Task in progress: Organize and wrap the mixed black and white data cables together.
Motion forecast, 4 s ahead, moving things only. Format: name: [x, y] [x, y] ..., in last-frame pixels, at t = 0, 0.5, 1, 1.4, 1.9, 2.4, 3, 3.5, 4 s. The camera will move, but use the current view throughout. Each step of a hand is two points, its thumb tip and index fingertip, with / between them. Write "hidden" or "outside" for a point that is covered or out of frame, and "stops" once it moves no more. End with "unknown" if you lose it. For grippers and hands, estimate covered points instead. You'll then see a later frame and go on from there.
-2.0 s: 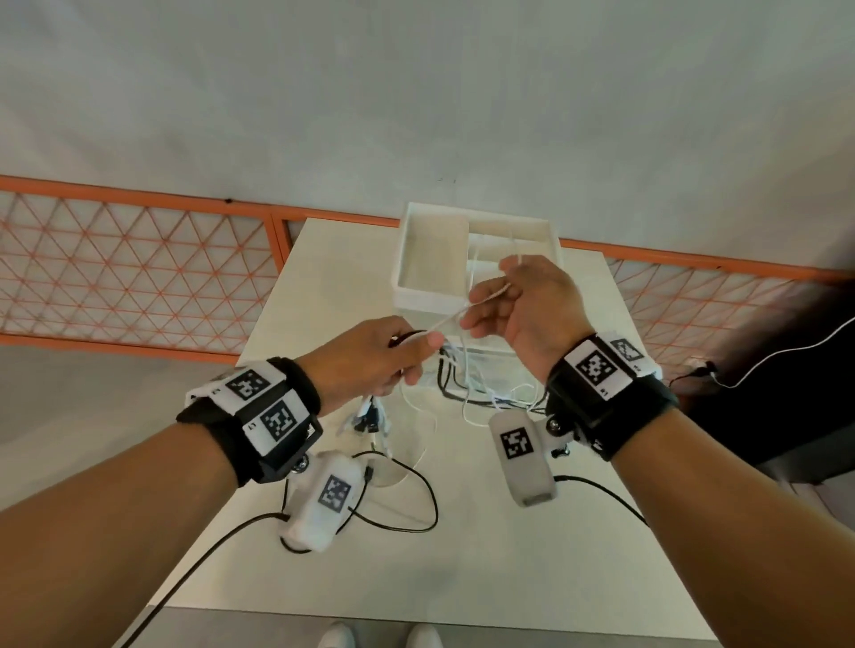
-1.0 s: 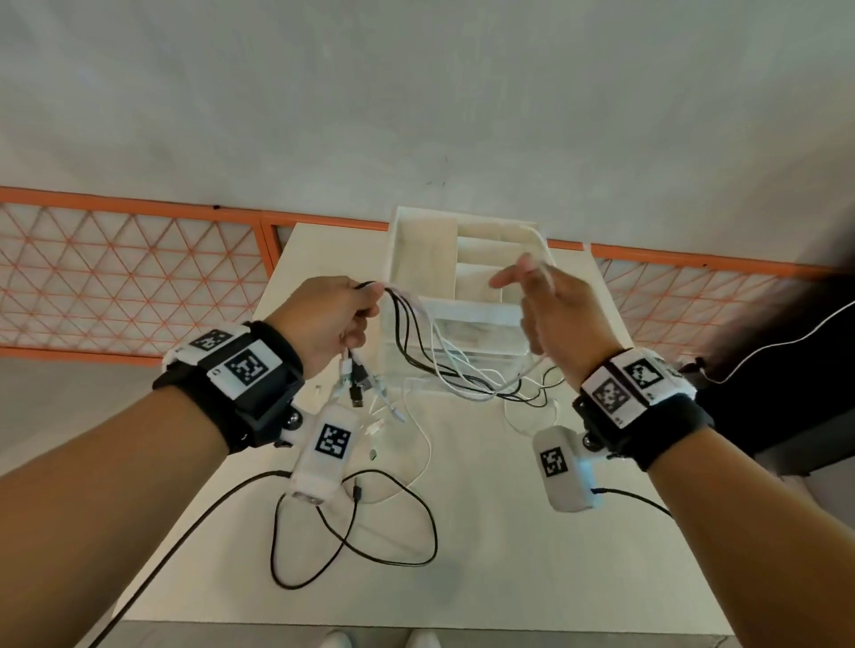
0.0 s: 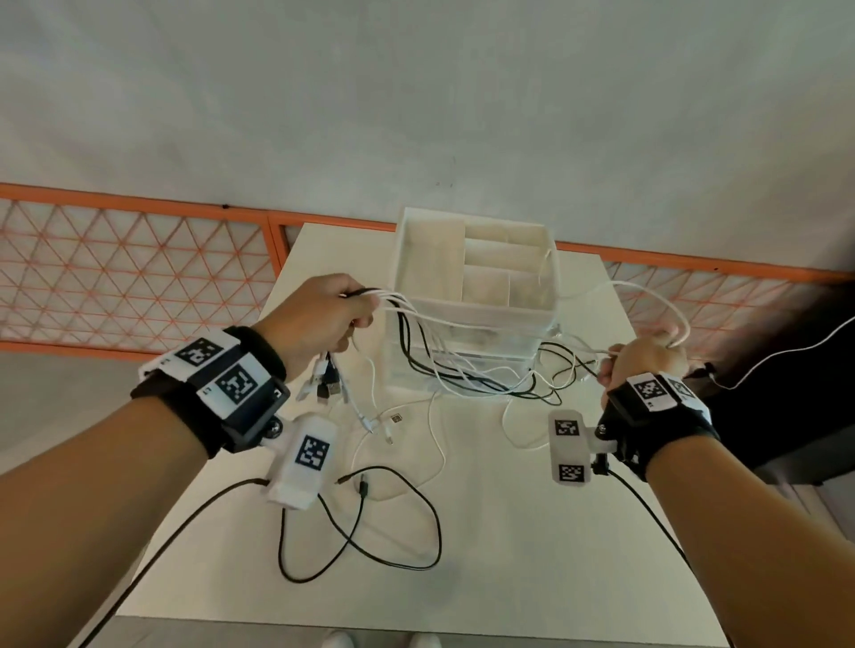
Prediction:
bundle of black and white cables: [452, 367] [458, 353] [462, 397] [465, 388] [466, 395] [465, 395] [449, 357] [459, 402] [461, 407]
left hand: [376, 299]/[375, 309] [441, 298]/[436, 312] [387, 340]/[373, 352] [377, 331]/[373, 340] [418, 330]/[403, 349] [408, 331]/[396, 352] [391, 358]/[386, 380] [371, 372]/[358, 397] [375, 384]/[360, 401]
right hand: [660, 333]/[618, 343] [450, 335]/[460, 332] [554, 343]/[561, 364] [620, 343]/[620, 374] [561, 290]/[580, 256] [592, 311]/[610, 306] [496, 364]/[491, 357] [367, 574]/[378, 538] [366, 590]/[377, 550]

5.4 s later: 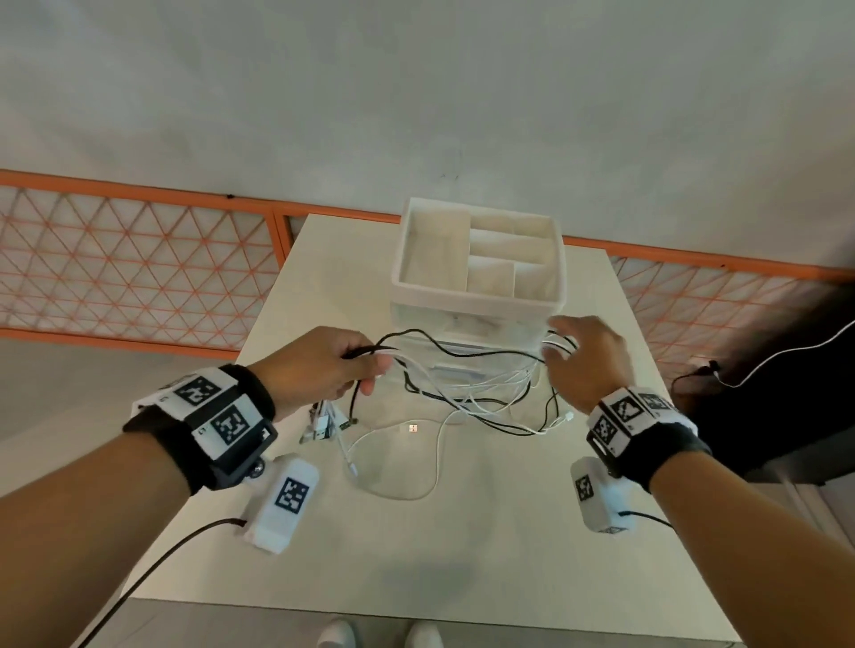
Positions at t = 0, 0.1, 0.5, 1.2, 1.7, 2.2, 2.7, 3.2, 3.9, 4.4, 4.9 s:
bundle of black and white cables: [470, 398] [456, 389] [456, 391] [436, 379] [452, 397] [451, 387] [461, 398] [467, 405] [463, 396] [457, 391] [440, 364]
single black cable: [454, 351] [447, 345] [437, 339] [447, 352] [443, 372] [456, 387] [461, 390] [458, 396] hidden hidden hidden
single white cable: [403, 458] [403, 458] [403, 458] [395, 462] [386, 478] [501, 305] [547, 329] [568, 338] hidden hidden hidden
left hand: [394, 357]/[380, 376] [411, 359]/[393, 378] [388, 368]/[384, 383] [381, 357]/[366, 367] [394, 377]/[371, 381] [386, 334]/[363, 350] [378, 334]/[369, 357] [381, 340]/[371, 359] [430, 350]/[405, 378] [419, 354]/[415, 374] [440, 359]/[443, 367]
right hand: [546, 348]/[548, 318] [477, 365]/[469, 324] [467, 329]/[465, 329] [422, 434]/[432, 437] [422, 461]/[444, 464] [523, 292]/[520, 332] [551, 330]/[565, 374] [589, 348]/[579, 365] [467, 353]/[452, 322] [472, 354]/[449, 324] [415, 389]/[394, 321]

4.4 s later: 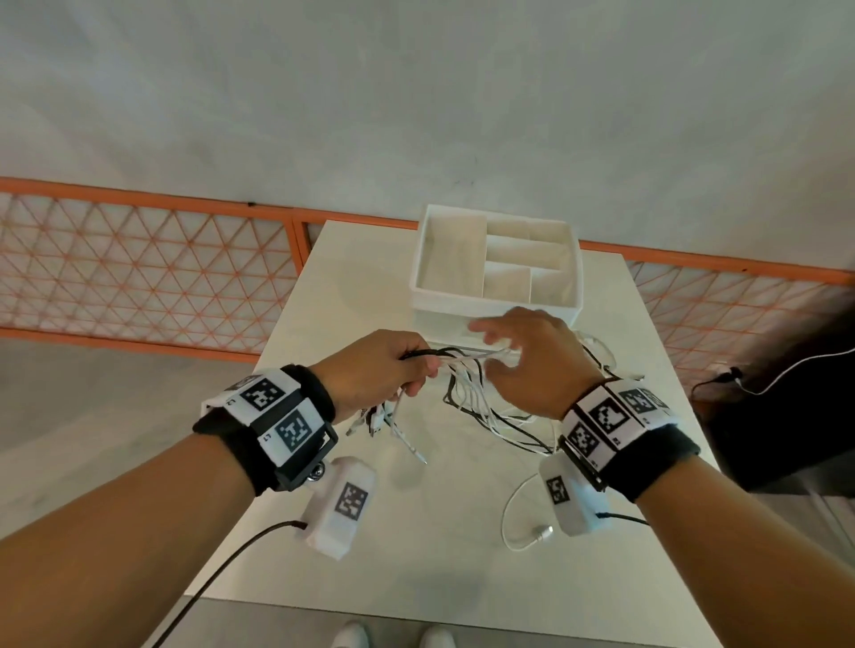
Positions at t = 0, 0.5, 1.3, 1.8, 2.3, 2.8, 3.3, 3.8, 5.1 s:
bundle of black and white cables: [474, 395] [458, 369] [522, 409] [520, 400] [523, 397] [528, 417] [518, 418] [515, 426] [501, 417]
left hand: [437, 358]/[433, 378] [458, 363]/[462, 371] [430, 364]/[423, 337] [427, 346]/[421, 322] [432, 319]/[424, 312] [433, 315]/[443, 337] [422, 275]/[463, 319] [447, 281]/[462, 330] [434, 327]/[442, 346]
right hand: [489, 359]/[467, 329] [434, 393]/[413, 326] [469, 333]/[469, 341] [468, 325]/[468, 328] [486, 315]/[483, 322] [488, 350]/[481, 337] [459, 354]/[454, 343] [453, 353]/[464, 351] [478, 333]/[488, 346]

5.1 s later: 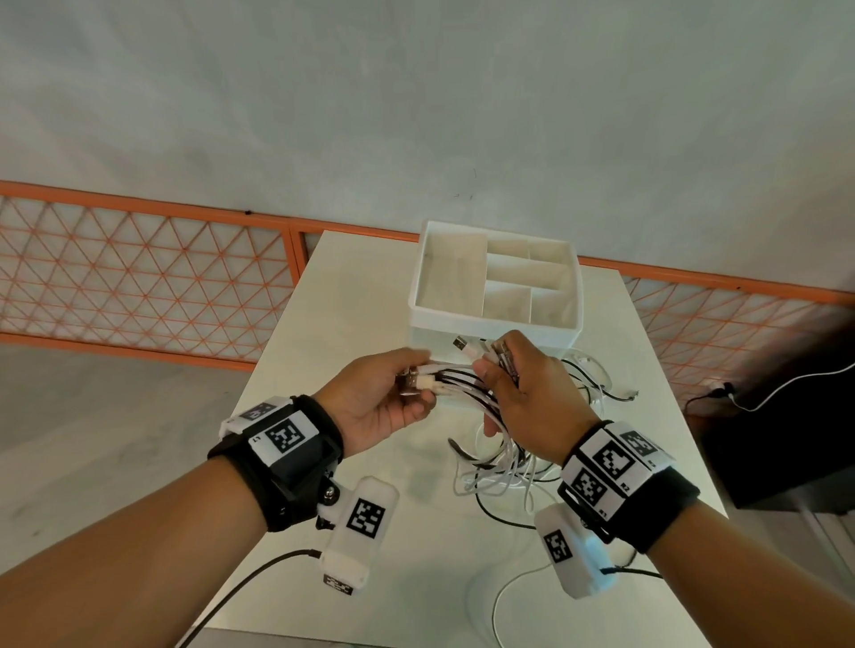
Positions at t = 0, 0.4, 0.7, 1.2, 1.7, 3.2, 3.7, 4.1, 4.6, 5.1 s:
bundle of black and white cables: [501, 444] [497, 439] [487, 446] [484, 444] [479, 450] [485, 451] [493, 444] [502, 445] [497, 425] [492, 310]
left hand: [434, 350]/[442, 369] [458, 353]/[444, 377] [464, 361]/[443, 393] [456, 356]/[444, 380] [416, 296]/[431, 345] [457, 327]/[447, 352] [454, 322]/[444, 348] [431, 321]/[402, 337] [499, 322]/[477, 330] [433, 173]/[403, 231]
right hand: [479, 356]/[489, 370] [479, 339]/[481, 352] [452, 347]/[449, 353] [448, 342]/[446, 350] [435, 354]/[440, 360] [433, 400]/[452, 293] [432, 391]/[441, 320] [433, 374]/[436, 372] [446, 357]/[435, 357] [518, 380]/[542, 411]

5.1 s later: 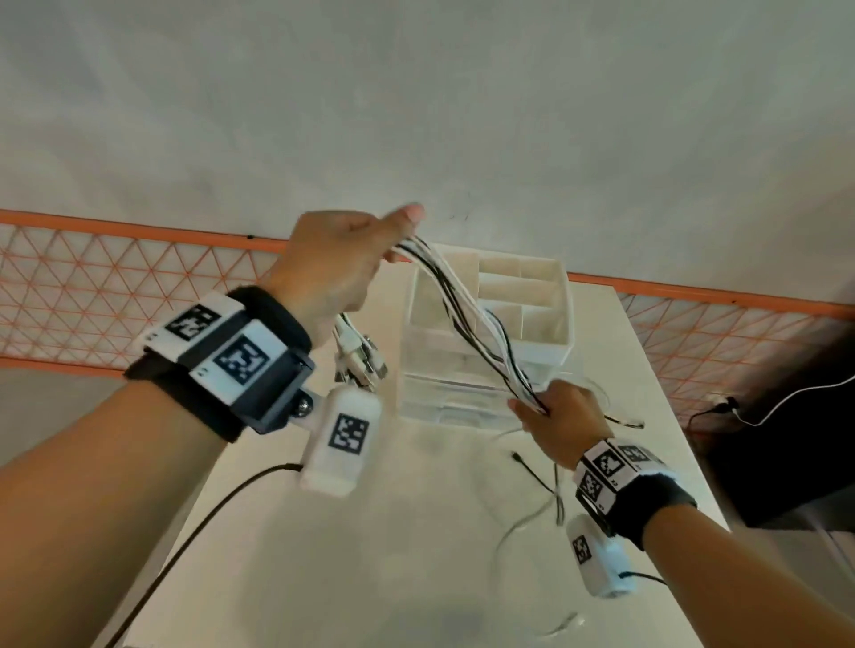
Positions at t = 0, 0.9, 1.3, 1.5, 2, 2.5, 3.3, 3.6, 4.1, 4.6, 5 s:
bundle of black and white cables: [481, 327] [449, 399] [463, 346] [467, 346] [460, 377] [484, 322] [456, 284] [449, 294] [451, 342] [455, 324] [452, 306]
left hand: [417, 200]/[391, 254] [396, 286]/[357, 340] [447, 278]/[432, 318] [384, 276]/[362, 331] [426, 492]/[428, 450] [457, 276]/[441, 333] [417, 221]/[399, 269] [399, 234]/[392, 280] [445, 309]/[437, 344] [433, 287]/[427, 327] [429, 254]/[424, 291]
right hand: [511, 396]/[536, 427] [495, 408]/[515, 357] [437, 379]/[456, 389] [506, 374]/[535, 403] [499, 344]/[548, 384] [532, 387]/[539, 384] [518, 425]/[531, 447] [519, 477]/[557, 427] [442, 363]/[459, 361] [484, 348]/[495, 351] [516, 384]/[531, 410]

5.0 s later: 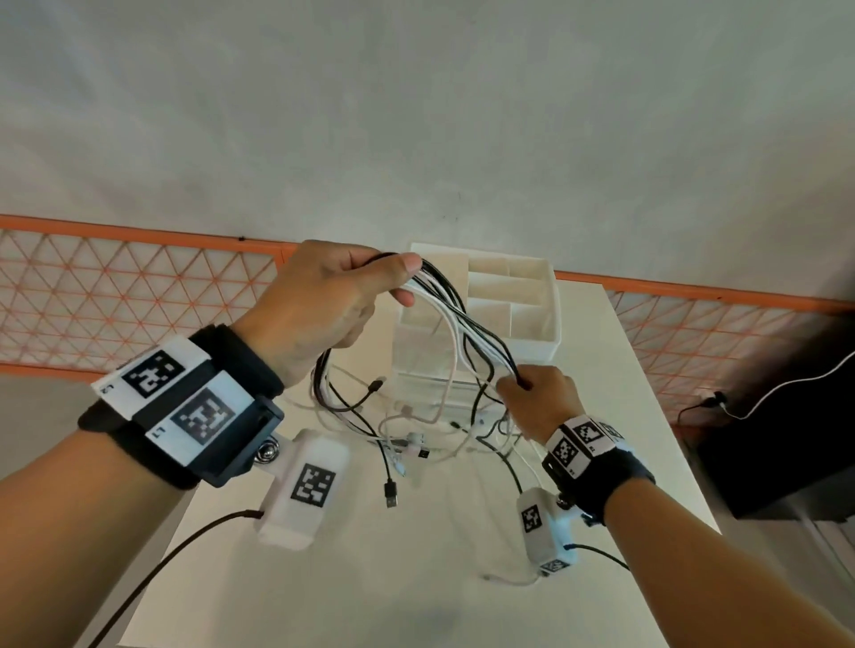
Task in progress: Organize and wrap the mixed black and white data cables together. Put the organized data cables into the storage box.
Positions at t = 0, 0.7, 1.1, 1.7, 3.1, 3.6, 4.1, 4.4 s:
bundle of black and white cables: [441, 305] [420, 291] [452, 353] [514, 359] [464, 405] [415, 422] [393, 414] [382, 420]
left hand: [416, 254]/[412, 290] [360, 222]/[362, 264] [458, 311]/[446, 346] [406, 384]/[387, 429] [404, 424]/[405, 399] [391, 373]/[395, 410] [383, 364]/[394, 410] [382, 361]/[403, 417]
right hand: [505, 380]/[519, 405] [550, 433]/[569, 431] [443, 377]/[441, 319] [584, 339]/[583, 331] [450, 426]/[434, 406] [418, 404]/[419, 432] [403, 409]/[382, 390] [396, 417]/[375, 382]

